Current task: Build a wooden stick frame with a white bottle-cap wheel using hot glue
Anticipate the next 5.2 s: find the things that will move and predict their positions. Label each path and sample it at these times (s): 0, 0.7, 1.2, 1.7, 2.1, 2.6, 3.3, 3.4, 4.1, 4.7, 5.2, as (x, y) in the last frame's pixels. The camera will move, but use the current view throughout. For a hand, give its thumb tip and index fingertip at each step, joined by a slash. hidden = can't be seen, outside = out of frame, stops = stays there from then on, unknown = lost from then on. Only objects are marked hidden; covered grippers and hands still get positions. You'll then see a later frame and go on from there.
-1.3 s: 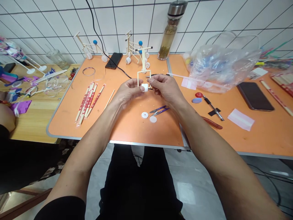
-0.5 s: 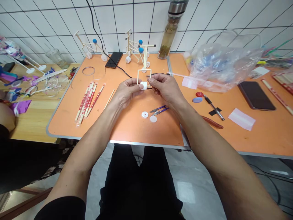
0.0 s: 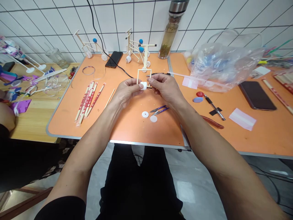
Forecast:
left hand: (147, 85)/(141, 83) (146, 84)/(141, 84) (143, 73)/(139, 82) (138, 81)/(138, 82) (139, 82)/(137, 82) (141, 81)/(138, 83) (140, 81)/(138, 83) (141, 81)/(138, 83) (142, 80)/(138, 82) (139, 82)/(138, 82) (138, 80)/(138, 81)

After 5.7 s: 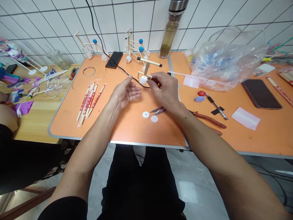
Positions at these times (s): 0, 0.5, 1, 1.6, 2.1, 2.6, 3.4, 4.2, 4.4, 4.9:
wooden stick frame with white bottle-cap wheel: (146, 73) (140, 87) (141, 88) (142, 93) (132, 100) (131, 101) (133, 101) stops
left hand: (135, 70)/(134, 84) (138, 80)/(141, 85) (140, 84)/(138, 86) (143, 88)/(140, 90) (138, 95)/(135, 98) (133, 97)/(134, 99) (139, 106)/(138, 95) (140, 105)/(140, 95) stops
right hand: (147, 79)/(147, 82) (148, 83)/(143, 84) (153, 77)/(152, 74) (154, 76)/(154, 75) (151, 83)/(149, 82) (152, 84)/(147, 84) (154, 97)/(149, 99) (152, 102)/(146, 97) stops

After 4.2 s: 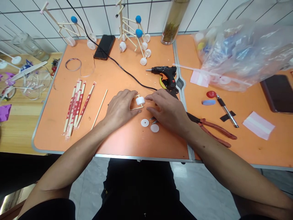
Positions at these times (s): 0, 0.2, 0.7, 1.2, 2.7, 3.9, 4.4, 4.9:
left hand: (138, 109)/(137, 96) (138, 109)/(138, 96) (137, 110)/(138, 98) (136, 110)/(139, 101) (138, 113)/(144, 101) (136, 112)/(141, 99) stops
right hand: (152, 106)/(145, 100) (153, 106)/(145, 101) (152, 107)/(144, 101) (150, 105)/(143, 101) (145, 100)/(141, 95) (154, 107)/(145, 102) (147, 108)/(148, 113) (147, 108)/(145, 114)

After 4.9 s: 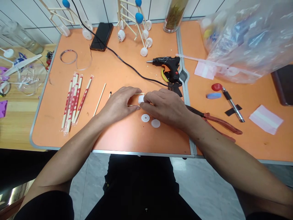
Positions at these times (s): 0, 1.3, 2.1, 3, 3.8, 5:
wooden stick frame with white bottle-cap wheel: (131, 100) (130, 91) (133, 93) (130, 93) (129, 93) (121, 96)
left hand: (135, 104)/(141, 94) (138, 93)/(138, 77) (141, 95)/(140, 79) (136, 94)/(137, 80) (133, 97)/(134, 85) (114, 66)/(109, 62)
right hand: (148, 102)/(146, 109) (141, 96)/(144, 96) (141, 96)/(146, 99) (141, 96)/(142, 97) (171, 76)/(173, 67) unknown

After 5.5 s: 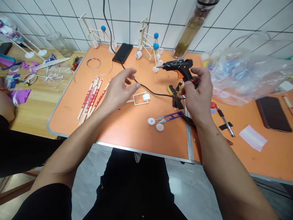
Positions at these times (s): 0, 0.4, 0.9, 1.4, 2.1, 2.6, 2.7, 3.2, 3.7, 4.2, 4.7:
wooden stick frame with white bottle-cap wheel: (134, 100) (134, 99) (139, 95) (152, 96) (162, 81) (158, 80) (157, 80) (146, 74) stops
left hand: (137, 85)/(136, 75) (129, 100)/(129, 101) (133, 90)/(133, 94) (149, 87)/(145, 91) (146, 89)/(143, 85) (153, 95)/(149, 99) (153, 95)/(148, 99) (148, 89)/(142, 94) (149, 90)/(144, 96) (146, 91)/(143, 96) (144, 91)/(144, 95)

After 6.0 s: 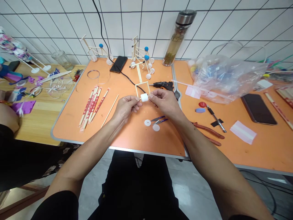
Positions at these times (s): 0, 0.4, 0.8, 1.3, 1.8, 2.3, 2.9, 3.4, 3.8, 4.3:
wooden stick frame with white bottle-cap wheel: (141, 82) (141, 81) (140, 80) (142, 81) (139, 80) (142, 80) (142, 80) (134, 90) (132, 92) (131, 91)
left hand: (141, 97)/(139, 101) (141, 96)/(139, 101) (139, 94)/(138, 99) (141, 95)/(139, 100) (139, 94)/(137, 98) (141, 94)/(139, 99) (137, 90)/(138, 95) (137, 87)/(133, 91) (136, 88)/(131, 92) (135, 87)/(130, 92)
right hand: (144, 95)/(150, 99) (144, 94)/(149, 99) (148, 89)/(150, 97) (144, 93)/(150, 98) (149, 91)/(148, 94) (148, 91)/(149, 97) (145, 92)/(149, 98) (142, 102)/(146, 103) (142, 98)/(146, 106) (144, 95)/(148, 101)

